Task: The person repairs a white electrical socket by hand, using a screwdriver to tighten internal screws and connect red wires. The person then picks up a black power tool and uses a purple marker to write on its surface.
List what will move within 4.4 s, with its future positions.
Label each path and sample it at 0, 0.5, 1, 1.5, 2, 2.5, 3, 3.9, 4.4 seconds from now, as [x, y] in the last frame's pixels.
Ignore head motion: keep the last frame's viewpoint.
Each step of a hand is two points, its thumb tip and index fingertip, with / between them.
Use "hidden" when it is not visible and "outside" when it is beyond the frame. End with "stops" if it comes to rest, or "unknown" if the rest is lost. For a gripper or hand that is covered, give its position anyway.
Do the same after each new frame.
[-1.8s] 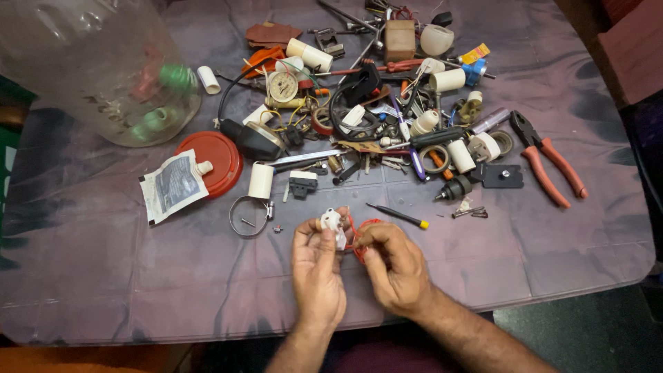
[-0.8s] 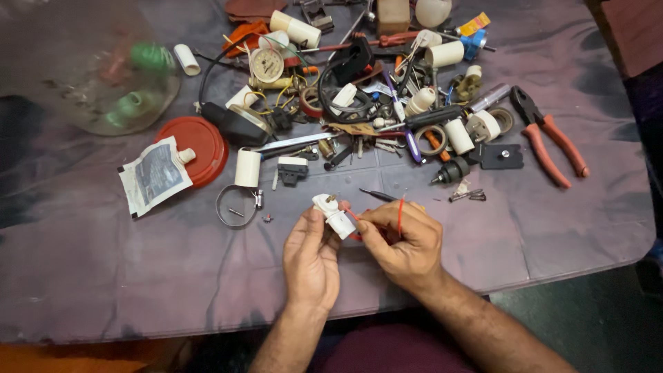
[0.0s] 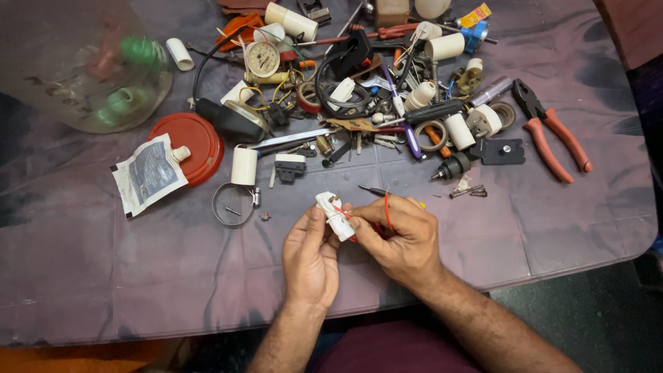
left hand: [313, 212]/[332, 204] [315, 213]/[333, 200] [335, 220]/[323, 188] [336, 218]/[322, 191] [327, 214]/[317, 189] [329, 217]/[316, 188] [338, 220]/[321, 196] [336, 215]/[331, 194] [334, 214]/[333, 197]

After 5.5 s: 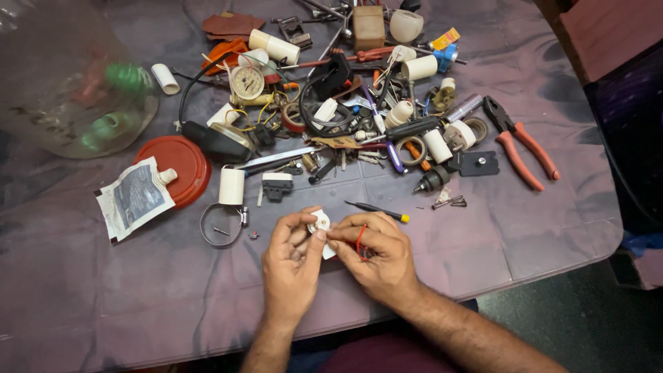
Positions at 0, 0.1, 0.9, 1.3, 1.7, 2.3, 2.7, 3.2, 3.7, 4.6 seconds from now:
white electrical socket: [321, 229] [321, 229] [314, 226] [315, 225] [315, 226] [314, 223] [314, 223] [313, 221] stops
coil of red wire: [362, 243] [361, 246] [323, 259] stops
small black screwdriver with yellow cap: [378, 210] [378, 210] [382, 195] [347, 233] [339, 235] [338, 236] [332, 234] [335, 233] [330, 230] [329, 232]
right hand: [333, 244]/[334, 232] [332, 245]/[332, 230] [392, 209]/[385, 192] [357, 243]/[356, 224] [349, 244]/[347, 227] [347, 247]/[346, 229] [342, 245]/[340, 230] [342, 247]/[341, 229] [343, 248]/[332, 224] [336, 243]/[342, 233]

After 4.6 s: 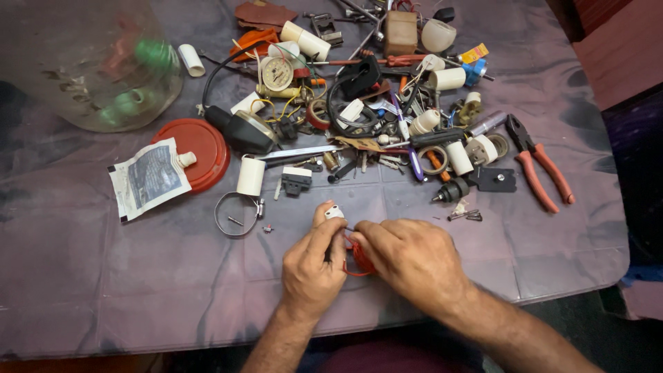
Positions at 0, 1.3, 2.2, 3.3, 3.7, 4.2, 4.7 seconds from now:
left hand: [341, 231]/[338, 220] [340, 231]/[339, 219] [340, 230]/[336, 219] [341, 230]/[327, 201] [337, 229]/[324, 211] stops

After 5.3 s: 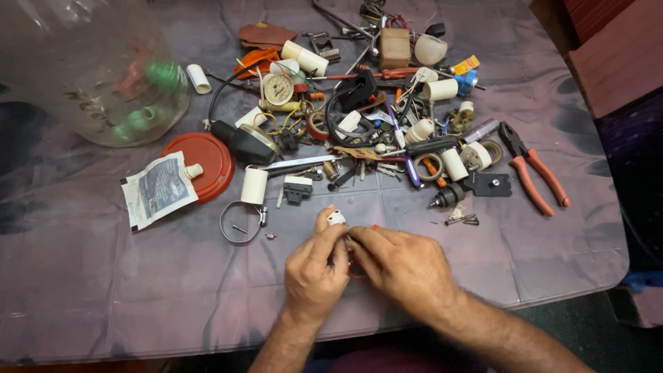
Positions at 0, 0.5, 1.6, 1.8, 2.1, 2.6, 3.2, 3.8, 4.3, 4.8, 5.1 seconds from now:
left hand: [340, 238]/[339, 225] [340, 231]/[330, 216] [340, 236]/[336, 219] [339, 234]/[337, 219] [342, 235]/[338, 214] [342, 235]/[339, 216] [341, 234]/[336, 214] [342, 234]/[336, 213] [339, 230]/[327, 209] [340, 232]/[330, 213] [340, 230]/[335, 216]
right hand: [353, 248]/[353, 233] [356, 244]/[357, 231] [362, 251]/[356, 233] [359, 243]/[357, 231] [359, 242]/[359, 233] [364, 238]/[357, 230] [361, 249]/[358, 230] [360, 243]/[357, 231] stops

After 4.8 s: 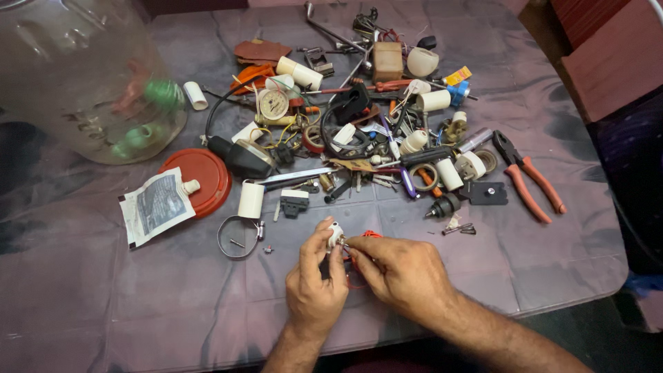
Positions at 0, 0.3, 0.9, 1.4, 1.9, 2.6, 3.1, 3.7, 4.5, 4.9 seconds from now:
white electrical socket: [335, 235] [335, 231] [333, 234] [328, 236] [329, 238] [335, 242] [334, 244] [331, 248] stops
coil of red wire: [359, 260] [359, 260] [359, 260] [359, 260] [381, 245] [377, 252] [370, 260] [364, 267] stops
small black screwdriver with yellow cap: [348, 247] [347, 246] [348, 249] [382, 249] [381, 263] [396, 243] [383, 244] [377, 243] stops
left hand: [336, 247]/[326, 229] [336, 245]/[330, 231] [335, 249]/[332, 235] [333, 245]/[320, 234] [327, 244]/[314, 226] [334, 250]/[326, 218] [326, 250]/[325, 219] [318, 245]/[326, 227] [325, 250]/[326, 226] [330, 253]/[326, 226]
right hand: [353, 257]/[349, 241] [353, 258]/[352, 243] [354, 254]/[350, 244] [364, 258]/[366, 246] [357, 270]/[361, 256] [370, 248]/[372, 235] [364, 248]/[362, 235] [363, 245]/[361, 232] [358, 246]/[360, 231] [357, 246]/[359, 231]

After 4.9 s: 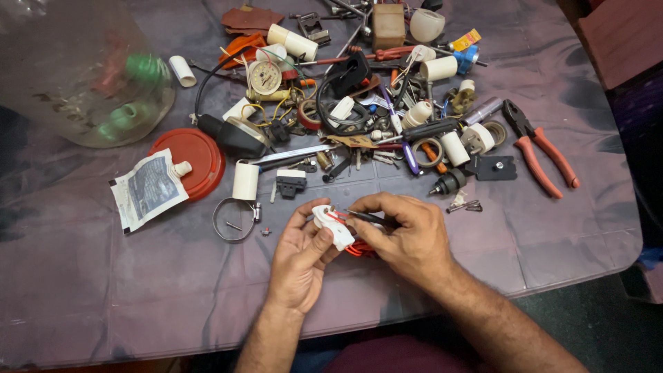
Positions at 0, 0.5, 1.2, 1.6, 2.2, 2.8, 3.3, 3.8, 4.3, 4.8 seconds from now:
white electrical socket: [333, 227] [341, 227] [347, 212] [343, 209] [356, 196] [352, 201] stops
coil of red wire: [359, 247] [366, 236] [368, 203] [369, 202] [378, 199] stops
small black screwdriver with yellow cap: [373, 219] [379, 225] [395, 217] [391, 216] [388, 208] [379, 205] [379, 206] [378, 206] [379, 207] [370, 205]
left hand: [328, 228]/[325, 201] [344, 242]/[335, 196] [359, 220]/[351, 190] [354, 215]/[345, 187] [364, 202]/[358, 167] [362, 207]/[355, 174] stops
right hand: [355, 222]/[358, 206] [363, 229]/[363, 218] [370, 223]/[377, 205] [365, 222]/[374, 203] [403, 219]/[409, 204] [390, 216]/[395, 199] [389, 219]/[394, 201] [388, 218]/[393, 201] [384, 217]/[389, 201] [375, 217]/[379, 200]

